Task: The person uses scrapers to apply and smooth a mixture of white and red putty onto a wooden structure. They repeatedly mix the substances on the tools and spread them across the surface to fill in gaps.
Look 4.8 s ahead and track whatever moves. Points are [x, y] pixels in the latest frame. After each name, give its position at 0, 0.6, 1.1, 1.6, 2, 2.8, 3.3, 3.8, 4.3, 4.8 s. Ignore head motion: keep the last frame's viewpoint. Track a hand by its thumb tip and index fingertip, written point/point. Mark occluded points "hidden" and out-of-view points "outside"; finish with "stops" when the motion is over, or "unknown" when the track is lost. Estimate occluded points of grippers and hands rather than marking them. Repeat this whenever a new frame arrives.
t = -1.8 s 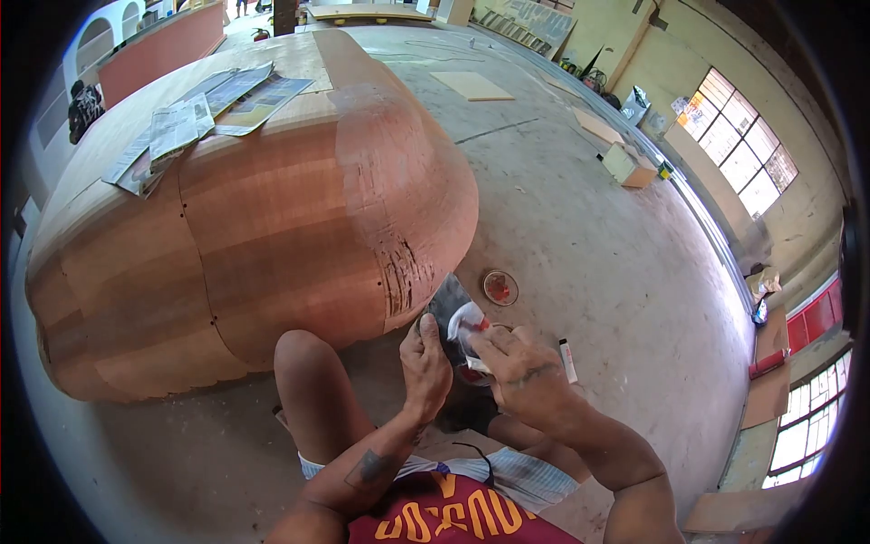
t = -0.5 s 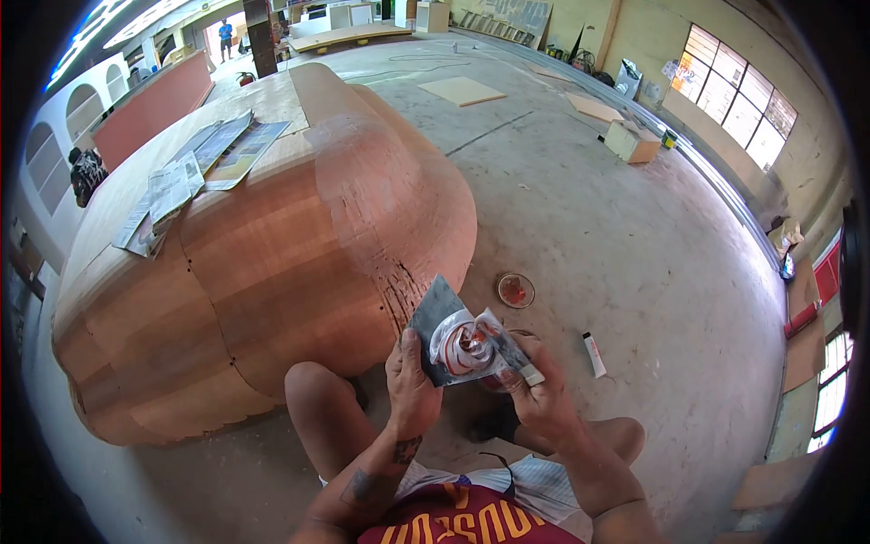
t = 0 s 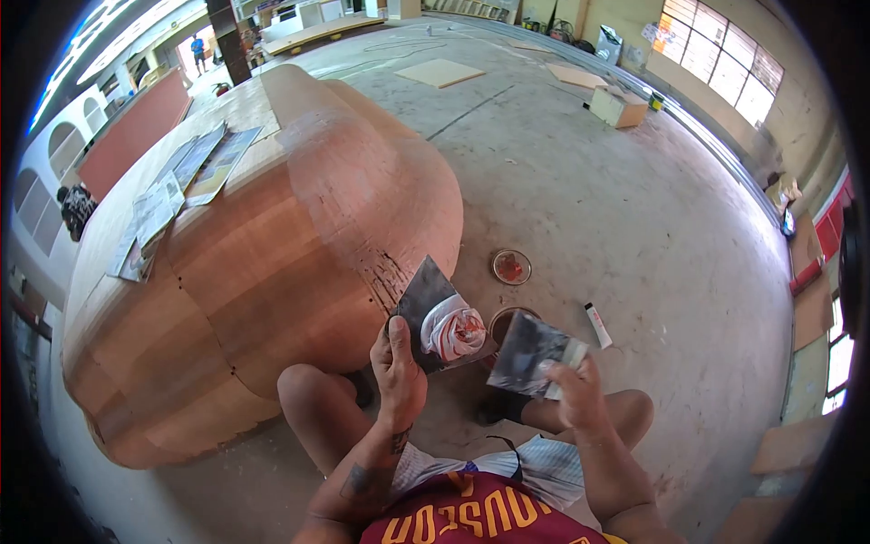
wide metal scraper: [436, 317] [476, 320] [467, 336] [450, 331] [435, 312] [458, 329] [436, 318] [430, 318] [448, 336] [447, 329]
metal scraper with pale handle: [533, 358] [518, 347] [519, 350] [508, 363] [523, 369] [502, 339] [523, 320] [464, 313] [454, 337] [458, 333]
left hand: [394, 323]/[415, 311] [461, 335]/[463, 346] [429, 328]/[453, 325] [407, 325]/[431, 314] [395, 313]/[418, 317] [420, 323]/[442, 310] [398, 318]/[424, 310] [399, 324]/[423, 315] [418, 331]/[444, 337] [414, 330]/[438, 331]
right hand: [548, 359]/[541, 344] [517, 354]/[513, 339] [516, 354]/[517, 330] [500, 376]/[494, 343] [534, 376]/[524, 362] [504, 350]/[500, 327] [534, 336]/[523, 305] [496, 329]/[473, 305] [478, 345]/[457, 332] [489, 344]/[463, 327]

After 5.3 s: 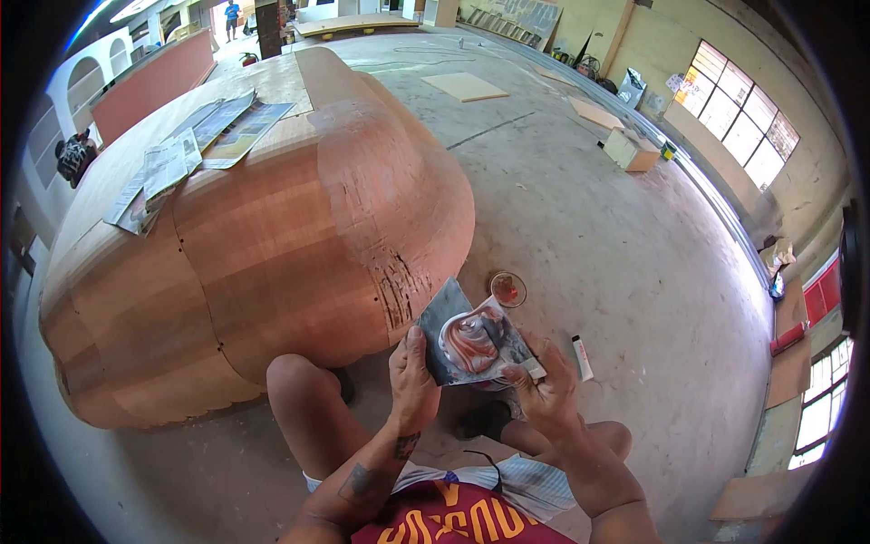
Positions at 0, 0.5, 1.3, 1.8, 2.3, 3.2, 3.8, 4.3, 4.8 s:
wide metal scraper: [453, 336] [447, 322] [482, 328] [471, 336] [450, 325] [473, 334] [438, 315] [424, 323] [428, 322]
metal scraper with pale handle: [507, 340] [559, 352] [515, 346] [517, 354] [535, 371] [513, 347] [518, 328] [438, 353] [441, 343]
left hand: [413, 329]/[441, 323] [406, 320]/[432, 315] [472, 353]/[470, 356] [428, 324]/[456, 320] [411, 320]/[436, 317] [433, 325]/[461, 319] [402, 314]/[432, 315] [395, 327]/[421, 332] [398, 326]/[424, 330]
right hand: [505, 366]/[516, 330] [568, 365]/[568, 342] [528, 346]/[523, 326] [508, 371]/[513, 342] [545, 381]/[537, 367] [522, 362]/[529, 338] [519, 343]/[511, 309] [462, 365]/[441, 347] [463, 359]/[442, 337]

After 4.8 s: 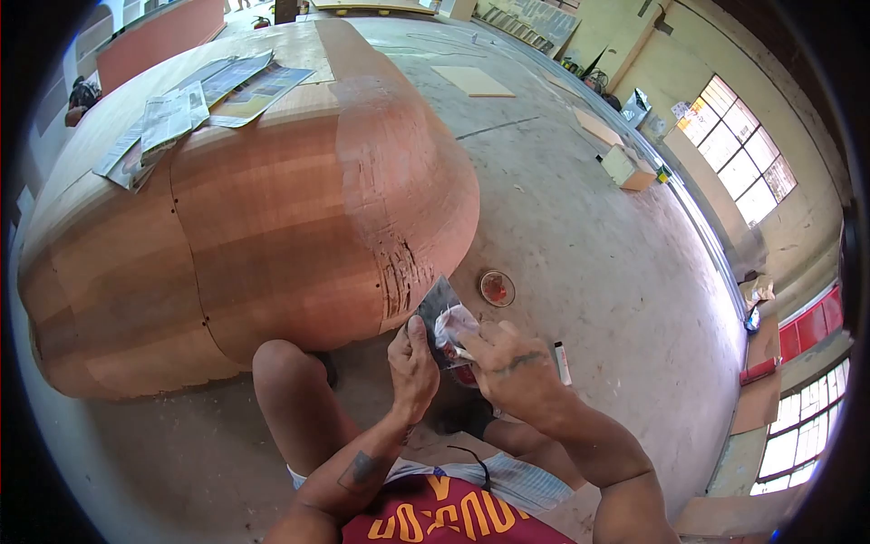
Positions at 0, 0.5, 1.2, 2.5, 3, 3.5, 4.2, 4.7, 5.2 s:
wide metal scraper: [444, 317] [454, 318] [488, 320] [512, 321] [514, 318] [478, 313] [490, 371] [477, 365] [453, 333]
metal scraper with pale handle: [462, 340] [525, 325] [569, 340] [583, 352] [582, 353] [545, 380] [547, 333] [512, 376] [539, 385]
left hand: [414, 318]/[437, 324] [411, 310]/[440, 302] [447, 310]/[471, 302] [472, 311]/[498, 308] [476, 306]/[503, 298] [437, 301]/[457, 311] [475, 358]/[472, 367] [445, 350]/[465, 352] [415, 318]/[438, 314]
right hand: [483, 358]/[463, 334] [520, 349]/[533, 320] [565, 363]/[583, 339] [571, 379]/[603, 360] [568, 383]/[597, 362] [560, 388]/[560, 369] [557, 346]/[556, 331] [506, 403]/[518, 375] [545, 397]/[537, 386]

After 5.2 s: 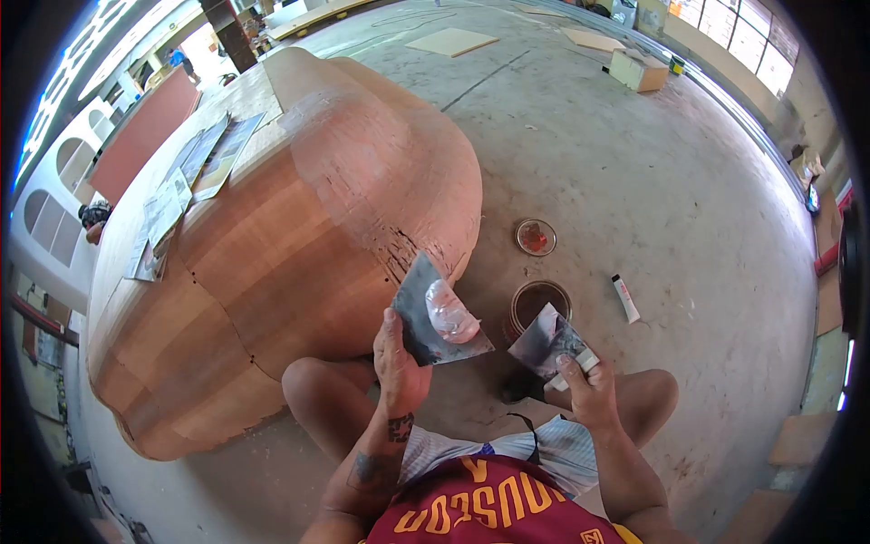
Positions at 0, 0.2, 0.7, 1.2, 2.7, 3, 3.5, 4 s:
wide metal scraper: [434, 314] [434, 304] [453, 314] [468, 326] [468, 367] [307, 249] [291, 235] [274, 249]
metal scraper with pale handle: [552, 347] [544, 354] [521, 352] [532, 320] [541, 332] [479, 322] [436, 311] [416, 297]
left hand: [386, 311]/[414, 299] [384, 301]/[413, 289] [405, 314]/[431, 303] [424, 312]/[452, 308] [443, 371]/[440, 373] [268, 257]/[290, 272] [254, 245]/[271, 246] [241, 264]/[263, 259]
right hand: [560, 361]/[552, 349] [558, 366]/[546, 355] [528, 382]/[521, 341] [544, 343]/[531, 336] [558, 351]/[550, 334] [494, 331]/[485, 321] [441, 318]/[438, 311] [422, 290]/[414, 286]

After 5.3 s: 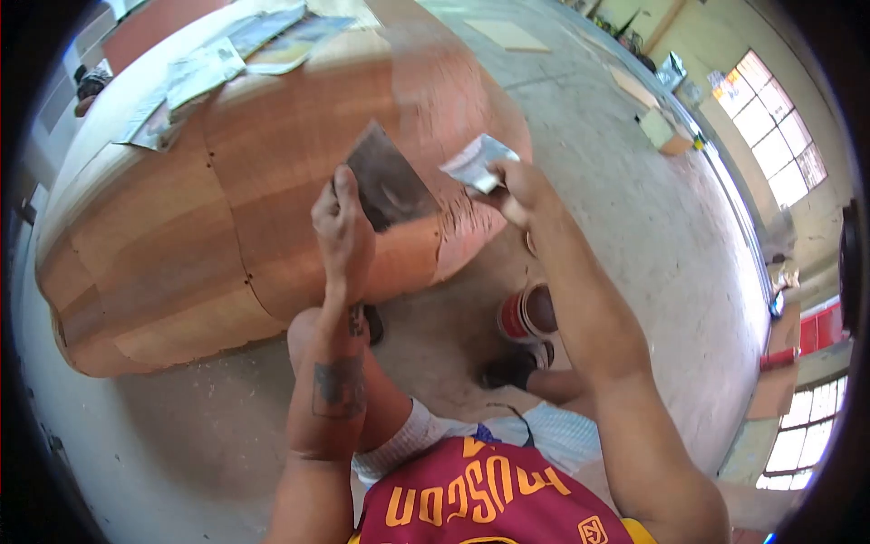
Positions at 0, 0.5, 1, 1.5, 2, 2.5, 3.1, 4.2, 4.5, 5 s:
wide metal scraper: [385, 181] [447, 184] [455, 187] [421, 180] [414, 179] [401, 181] [458, 185] [501, 201] [500, 222] [470, 311]
metal scraper with pale handle: [480, 163] [514, 196] [509, 219] [457, 292] [449, 257] [506, 160] [525, 224] [523, 265] [514, 274] [510, 297]
left hand: [339, 170]/[364, 182] [395, 171]/[432, 165] [406, 167]/[438, 160] [370, 173]/[390, 165] [360, 172]/[381, 164] [352, 175]/[378, 167] [412, 174]/[439, 165] [472, 198]/[462, 225] [480, 230]/[470, 240] [457, 310]/[454, 306]
right hand: [488, 160]/[477, 157] [519, 215]/[523, 167] [507, 235]/[502, 187] [461, 294]/[457, 288] [456, 246]/[452, 243] [513, 174]/[508, 159] [519, 245]/[527, 214] [538, 279]/[528, 264] [528, 282]/[517, 267] [519, 303]/[512, 289]

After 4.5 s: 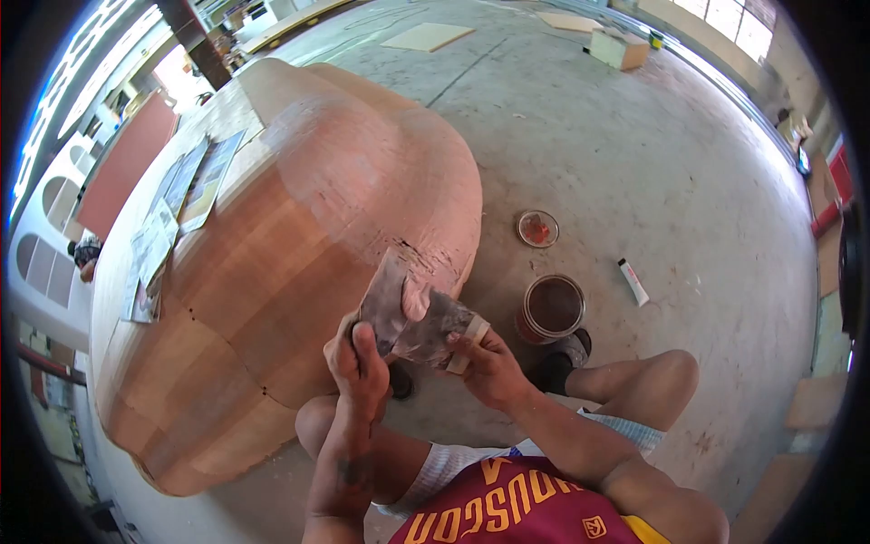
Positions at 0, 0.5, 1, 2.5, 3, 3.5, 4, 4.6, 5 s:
wide metal scraper: [390, 296] [427, 370] [348, 284] [312, 305] [354, 291] [374, 291] [426, 311] [291, 308] [287, 308]
metal scraper with pale handle: [440, 330] [473, 335] [470, 299] [415, 247] [397, 297] [435, 292] [458, 345] [395, 272] [416, 302]
left hand: [362, 322]/[373, 324] [410, 376]/[410, 371] [316, 282]/[324, 307] [280, 310]/[300, 316] [313, 293]/[341, 280] [326, 290]/[353, 275] [418, 343]/[414, 326] [266, 310]/[282, 318] [262, 311]/[276, 312]
right hand: [456, 335]/[445, 320] [484, 339]/[474, 325] [475, 300]/[473, 297] [405, 219]/[416, 224] [418, 310]/[380, 279] [452, 320]/[420, 282] [468, 348]/[453, 321] [412, 293]/[381, 273] [432, 315]/[405, 303]

